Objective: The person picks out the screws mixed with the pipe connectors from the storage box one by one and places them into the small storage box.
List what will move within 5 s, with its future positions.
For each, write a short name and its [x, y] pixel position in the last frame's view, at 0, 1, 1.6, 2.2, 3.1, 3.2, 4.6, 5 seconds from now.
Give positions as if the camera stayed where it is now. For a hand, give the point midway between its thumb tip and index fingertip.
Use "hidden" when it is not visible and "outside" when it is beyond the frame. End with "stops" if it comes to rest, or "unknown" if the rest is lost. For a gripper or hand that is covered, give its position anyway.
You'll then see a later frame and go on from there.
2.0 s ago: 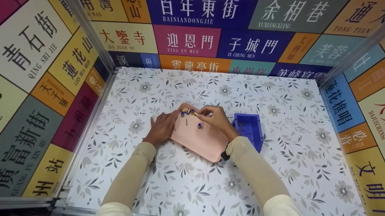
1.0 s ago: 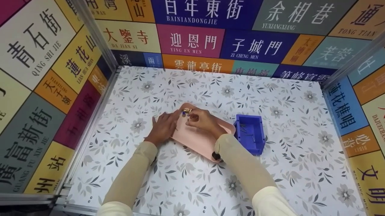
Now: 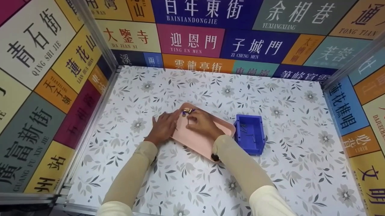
small dark metal screw: hidden hidden [188, 119] [197, 112] [242, 112] [244, 113] hidden hidden
right hand: [190, 119] [191, 120] [191, 117] [202, 110] [245, 110] [247, 111] [256, 119] [256, 119]

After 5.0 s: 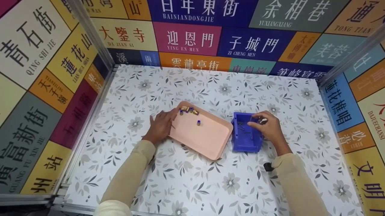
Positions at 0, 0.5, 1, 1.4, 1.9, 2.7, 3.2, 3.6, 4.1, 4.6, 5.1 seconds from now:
right hand: [253, 117] [248, 115] [226, 112] [211, 109] [201, 111] [185, 114] [179, 116] [178, 116] [177, 116] [177, 115] [179, 117]

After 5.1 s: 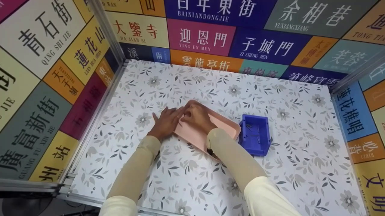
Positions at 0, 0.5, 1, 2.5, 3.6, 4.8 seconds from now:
small dark metal screw: hidden hidden hidden [246, 104] [253, 118] hidden
right hand: [187, 115] [190, 113] [191, 113] [248, 104] [257, 116] [212, 109]

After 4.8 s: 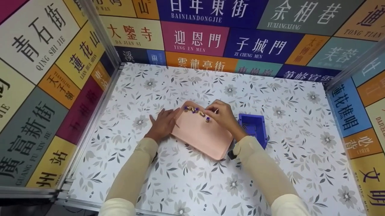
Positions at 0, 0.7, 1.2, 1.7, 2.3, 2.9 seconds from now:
small dark metal screw: [177, 126] hidden hidden hidden [187, 116] [222, 107]
right hand: [209, 109] [182, 117] [179, 122] [184, 120] [193, 113] [225, 106]

